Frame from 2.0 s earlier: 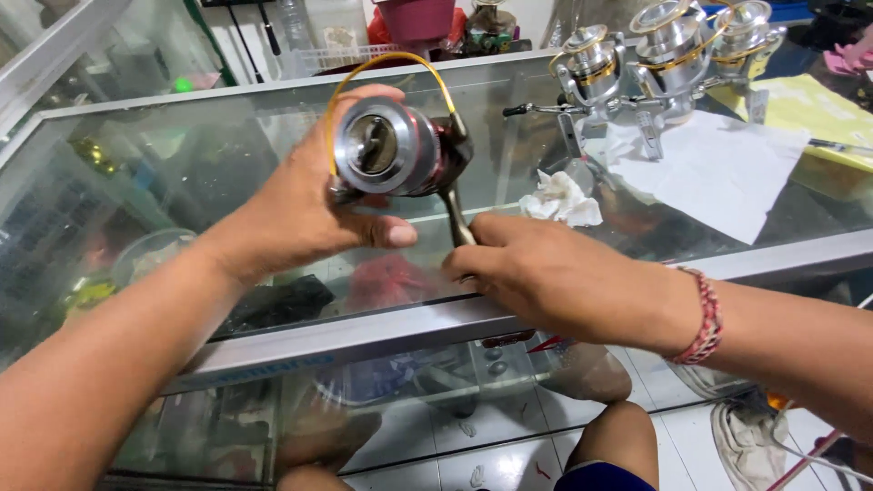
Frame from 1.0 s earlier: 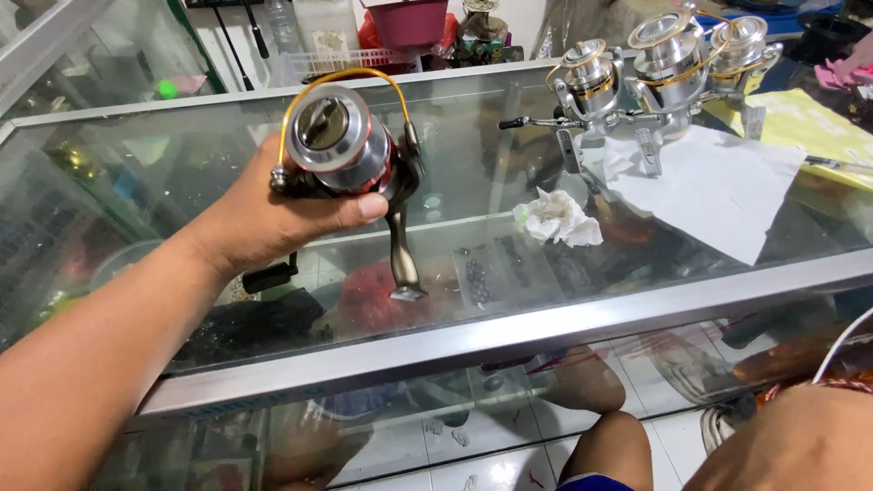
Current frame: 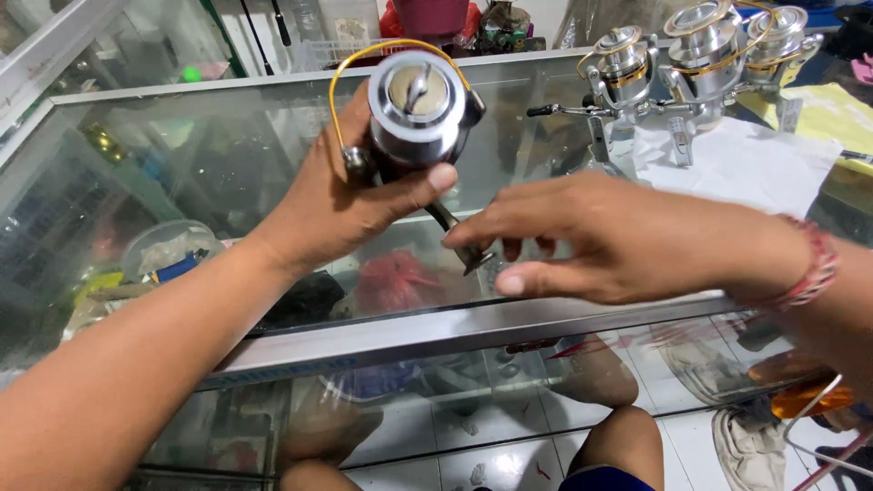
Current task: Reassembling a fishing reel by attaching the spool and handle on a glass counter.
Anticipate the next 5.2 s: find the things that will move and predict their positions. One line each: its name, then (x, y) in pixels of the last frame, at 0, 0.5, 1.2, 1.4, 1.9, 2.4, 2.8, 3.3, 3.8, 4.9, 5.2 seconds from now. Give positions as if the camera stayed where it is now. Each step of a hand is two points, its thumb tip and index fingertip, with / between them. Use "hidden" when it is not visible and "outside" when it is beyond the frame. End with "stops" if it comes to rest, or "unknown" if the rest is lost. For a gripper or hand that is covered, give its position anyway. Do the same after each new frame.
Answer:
red and bronze spinning reel with gold bail: (416, 130) (442, 150) (449, 154) (437, 160) (415, 95) (449, 83) (404, 147) (387, 180) (288, 151) (228, 152) (240, 165)
reel crank handle with dark knob: hidden hidden (320, 252) (320, 252) (331, 219) (337, 199) (179, 214) (109, 277) stops
left hand: (453, 174)/(441, 91) (458, 211)/(446, 148) (448, 206)/(455, 152) (439, 210)/(439, 158) (461, 102)/(424, 63) (357, 214)/(360, 174) (209, 214)/(215, 193) (377, 249)/(398, 154) (270, 184)/(289, 133) (226, 200)/(219, 111) (226, 198)/(217, 104)
right hand: (499, 279)/(447, 241) (572, 120)/(483, 146) (503, 168)/(517, 72) (536, 169)/(477, 102) (502, 225)/(453, 161) (501, 196)/(489, 201) (494, 215)/(500, 226) (492, 225)/(472, 238) (603, 211)/(564, 170) (580, 149)/(581, 124) (654, 94)/(637, 110)

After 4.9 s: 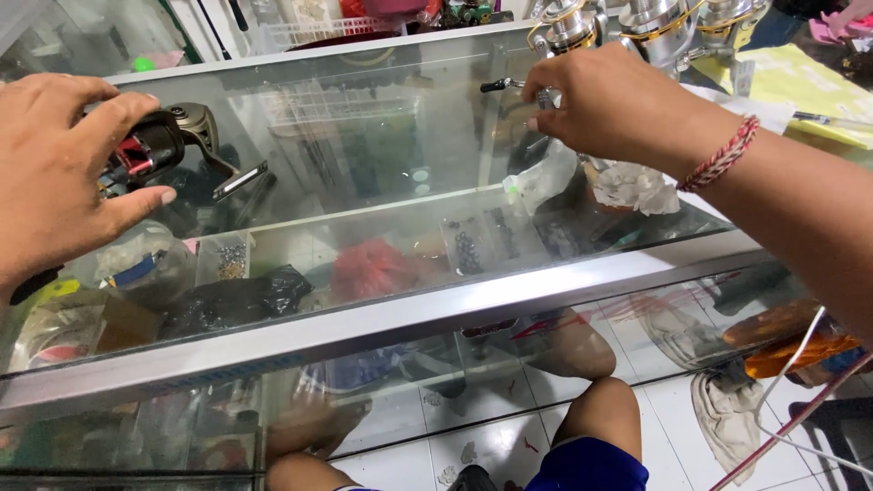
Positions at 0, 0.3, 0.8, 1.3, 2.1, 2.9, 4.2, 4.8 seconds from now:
red and bronze spinning reel with gold bail: (161, 143) (175, 156) (175, 156) (181, 159) (385, 171) (366, 157) (477, 176) (483, 179)
reel crank handle with dark knob: (34, 282) (34, 282) (34, 282) (34, 282) (34, 282) (131, 209) (405, 312) (400, 322)
left hand: (167, 195)/(146, 100) (166, 193)/(141, 91) (165, 221)/(141, 90) (173, 225)/(151, 95) (338, 235)/(380, 115) (170, 208)/(171, 201) (426, 298)/(421, 284) (421, 300)/(413, 289)
right hand: (532, 122)/(534, 95) (603, 60)/(589, 77) (588, 121)/(562, 110) (571, 135)/(582, 145) (465, 208)/(424, 196) (452, 192)/(429, 217) (646, 276)/(612, 283) (652, 292)/(613, 296)

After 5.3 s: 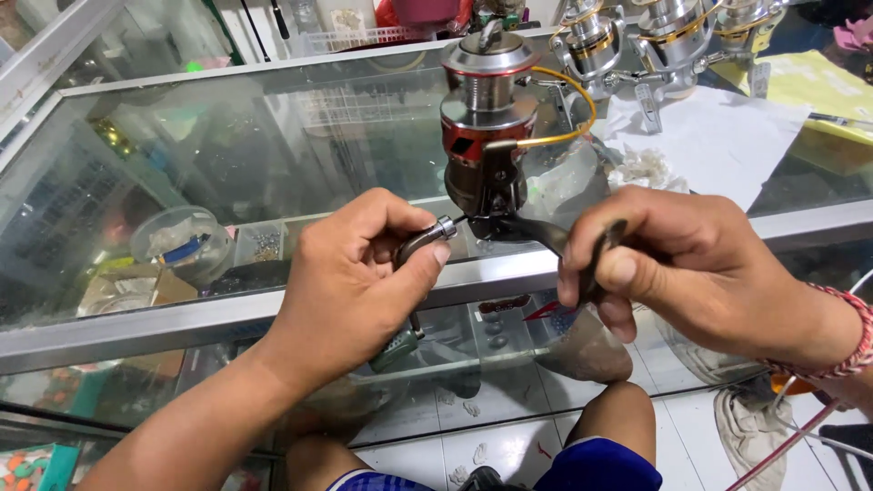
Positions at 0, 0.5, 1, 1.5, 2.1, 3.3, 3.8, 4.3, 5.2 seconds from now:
red and bronze spinning reel with gold bail: (487, 150) (463, 138) (426, 87) (384, 72) (411, 98) (428, 104) (422, 103) (426, 105) (430, 105)
reel crank handle with dark knob: (406, 255) (403, 244) hidden hidden (350, 198) (367, 201) (364, 196) (361, 200) (363, 206)
small silver handle screw cap: hidden hidden hidden hidden (474, 145) (472, 159) (469, 157) (471, 162) (468, 164)
left hand: (440, 250)/(427, 244) (441, 219)/(429, 218) (476, 126)/(449, 61) (417, 73)/(411, 50) (449, 112)/(448, 97) (454, 127)/(424, 80) (449, 126)/(422, 75) (452, 130)/(432, 81) (457, 130)/(438, 85)
right hand: (602, 266)/(573, 273) (570, 252)/(540, 261) (481, 249)/(445, 213) (493, 195)/(463, 196) (470, 161)/(481, 135) (474, 161)/(494, 114) (466, 174)/(481, 160) (471, 173)/(510, 190) (477, 168)/(491, 200)

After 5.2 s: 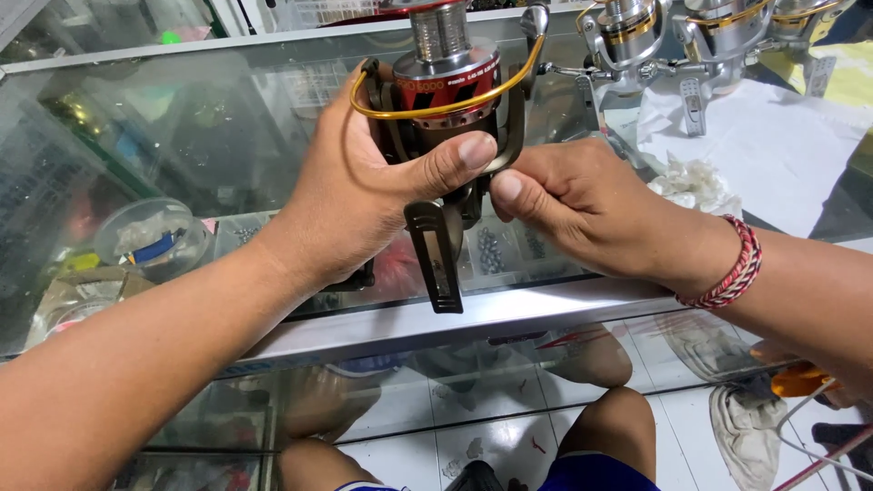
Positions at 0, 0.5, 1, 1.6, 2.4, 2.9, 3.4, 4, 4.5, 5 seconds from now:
red and bronze spinning reel with gold bail: (447, 106) (449, 105) (430, 89) (426, 88) (421, 81) (426, 90) stops
small silver handle screw cap: (490, 179) (490, 180) (490, 162) (483, 160) (480, 156) (479, 162) stops
left hand: (485, 144)/(457, 79) (484, 143)/(449, 77) (474, 124)/(449, 36) (472, 124)/(446, 36) (468, 121)/(427, 48) (472, 124)/(431, 45) (474, 128)/(432, 51) stops
right hand: (503, 187)/(514, 221) (495, 185)/(501, 206) (494, 192)/(507, 195) (496, 205)/(499, 208) (526, 176)/(499, 160) (504, 199)/(497, 195) (492, 189)/(503, 186) (492, 191)/(502, 184) (490, 192)/(498, 175) (495, 176)/(501, 154)

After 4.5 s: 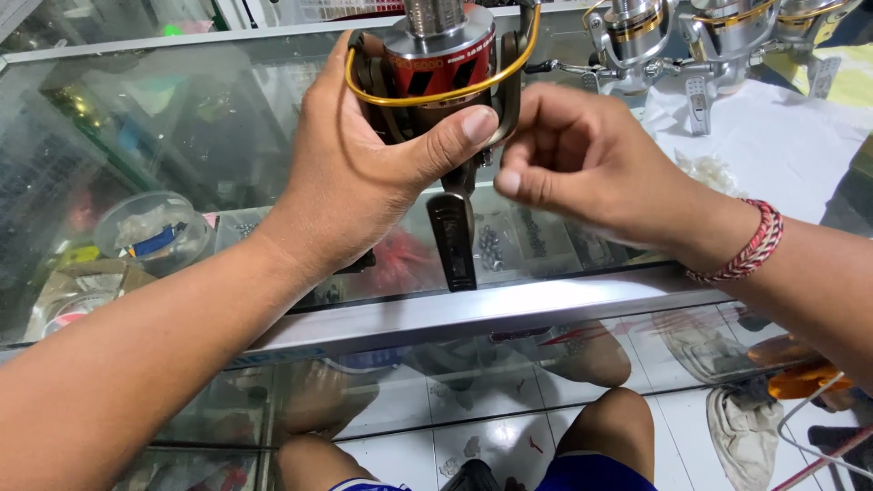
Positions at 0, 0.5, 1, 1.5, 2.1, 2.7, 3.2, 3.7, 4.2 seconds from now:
red and bronze spinning reel with gold bail: (441, 82) (441, 83) (450, 85) (454, 91) (405, 68) (416, 88) (412, 48) (690, 5) (727, 129)
reel crank handle with dark knob: (362, 259) (364, 259) (367, 262) (368, 268) (306, 219) (314, 229) (389, 206) (497, 173) (494, 238)
crumpled white tissue: (708, 173) (708, 173) (708, 173) (708, 173) (708, 173) (572, 202) (577, 190) stops
small silver handle screw cap: (487, 157) (488, 156) (495, 158) (497, 162) (441, 142) (447, 158) hidden hidden hidden
left hand: (485, 120)/(440, 43) (487, 121)/(442, 41) (492, 126)/(445, 55) (498, 129)/(442, 75) (444, 105)/(383, 41) (445, 105)/(402, 67) (458, 111)/(342, 31) (498, 349)/(470, 255) (418, 247)/(413, 224)
right hand: (496, 185)/(504, 169) (501, 169)/(508, 148) (496, 176)/(502, 160) (497, 178)/(487, 174) (635, 118)/(631, 108) (595, 214)/(563, 201) (515, 323)/(436, 213) (777, 238)/(772, 314) outside

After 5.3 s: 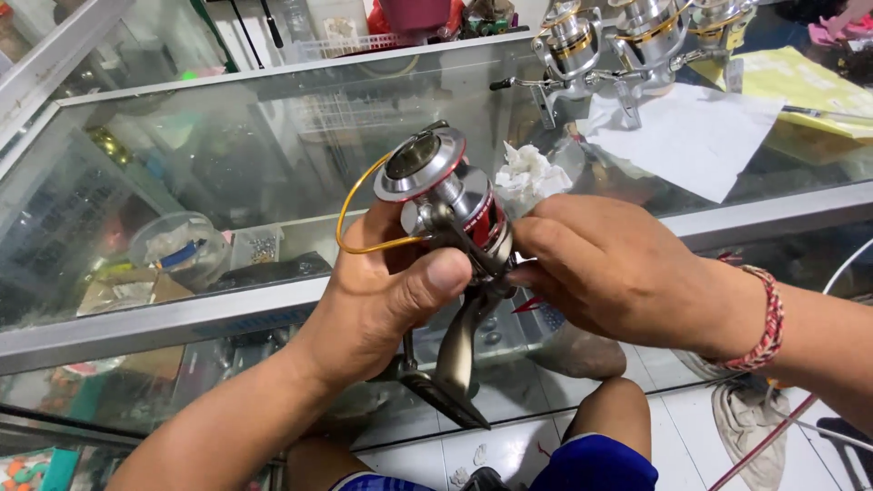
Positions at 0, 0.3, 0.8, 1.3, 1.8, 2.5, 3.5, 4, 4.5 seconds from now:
red and bronze spinning reel with gold bail: (453, 225) (467, 225) (479, 150) (572, 60) (544, 87) (555, 84) (494, 98) (461, 142) (453, 73)
reel crank handle with dark knob: (406, 352) (405, 362) (440, 259) (475, 153) (471, 196) (455, 191) (444, 188) (421, 214) hidden
left hand: (463, 265)/(473, 179) (505, 277)/(494, 217) (529, 212)/(449, 74) (473, 250)/(468, 222) (475, 281)/(467, 286) (407, 246)/(400, 242) (421, 247)/(413, 240) (406, 257)/(387, 243) (441, 97)/(423, 18)
right hand: (515, 277)/(520, 249) (520, 272)/(535, 269) (549, 349)/(543, 340) (615, 177)/(659, 242) (618, 203)/(665, 270) (654, 219)/(698, 272) (558, 235)/(606, 285) (548, 248)/(526, 265) (479, 214)/(470, 217)

